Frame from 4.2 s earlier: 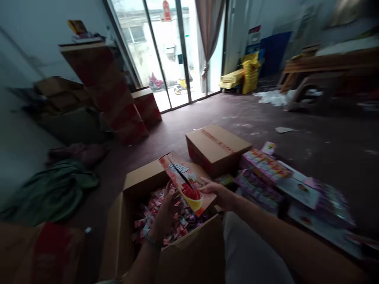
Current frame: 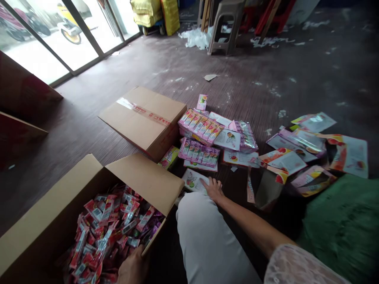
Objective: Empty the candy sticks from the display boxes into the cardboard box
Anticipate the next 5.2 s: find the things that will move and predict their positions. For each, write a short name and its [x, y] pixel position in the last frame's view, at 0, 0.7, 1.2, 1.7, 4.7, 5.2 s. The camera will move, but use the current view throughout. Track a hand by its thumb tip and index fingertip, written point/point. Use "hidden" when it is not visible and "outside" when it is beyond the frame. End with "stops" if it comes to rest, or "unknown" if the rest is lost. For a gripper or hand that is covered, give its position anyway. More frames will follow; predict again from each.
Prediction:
green guava display box: [195, 181] [193, 184] hidden hidden outside [11, 275]
bunch of green candy sticks: hidden hidden hidden hidden [69, 279] [95, 241]
right hand: [204, 196]/[201, 179] [206, 189]/[215, 137] outside/[58, 272] outside/[53, 263] [57, 240]/[55, 248] [57, 257]/[87, 191]

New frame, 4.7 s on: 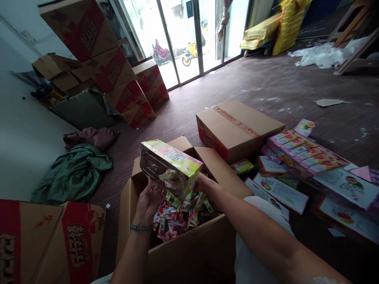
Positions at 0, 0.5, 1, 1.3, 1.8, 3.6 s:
green guava display box: [171, 168] [179, 166] outside outside outside hidden
purple passion fruit display box: [266, 197] [266, 197] [266, 197] [274, 193] [266, 194] [173, 203]
bunch of green candy sticks: [176, 192] [199, 181] stops
left hand: [151, 179]/[156, 177] [173, 182]/[170, 182] [211, 189]/[212, 173] [215, 183]/[222, 178] [220, 184]/[222, 189] [164, 199]/[168, 191]
right hand: [181, 168]/[176, 172] [203, 171]/[208, 152] unknown

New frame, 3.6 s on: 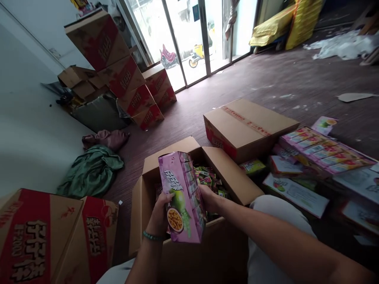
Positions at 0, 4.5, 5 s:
purple passion fruit display box: [182, 197] [174, 184] [184, 183]
bunch of purple candy sticks: [194, 192] [187, 186] [201, 187]
right hand: [190, 181]/[184, 188] [198, 163]/[198, 171] [208, 159]/[207, 166]

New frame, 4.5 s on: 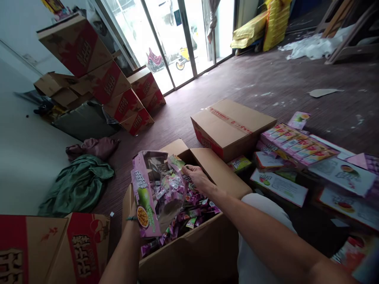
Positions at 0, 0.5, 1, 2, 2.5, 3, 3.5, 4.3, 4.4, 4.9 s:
purple passion fruit display box: [159, 192] [167, 191] [204, 181] [228, 168] [246, 176] [265, 184] outside stops
green guava display box: [239, 164] [239, 164] [239, 164] [239, 164] [239, 164] [239, 164] [239, 164] [243, 170] [245, 170] [276, 184]
bunch of purple candy sticks: [173, 192] [186, 193] [181, 190] stops
right hand: [181, 168]/[183, 175] [190, 163]/[191, 170] [204, 154]/[204, 158] outside unknown

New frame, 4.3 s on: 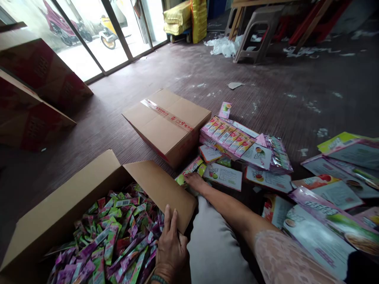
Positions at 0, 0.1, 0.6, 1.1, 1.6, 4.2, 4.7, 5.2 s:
green guava display box: [191, 171] [192, 172] [220, 192] hidden outside outside outside outside
left hand: [176, 235]/[176, 211] [176, 235]/[176, 211] [177, 231]/[175, 210] [172, 227]/[168, 206] outside/[36, 281] outside outside/[34, 282] outside/[2, 276]
right hand: [189, 181]/[186, 180] [192, 182]/[189, 183] [207, 173]/[220, 175] unknown

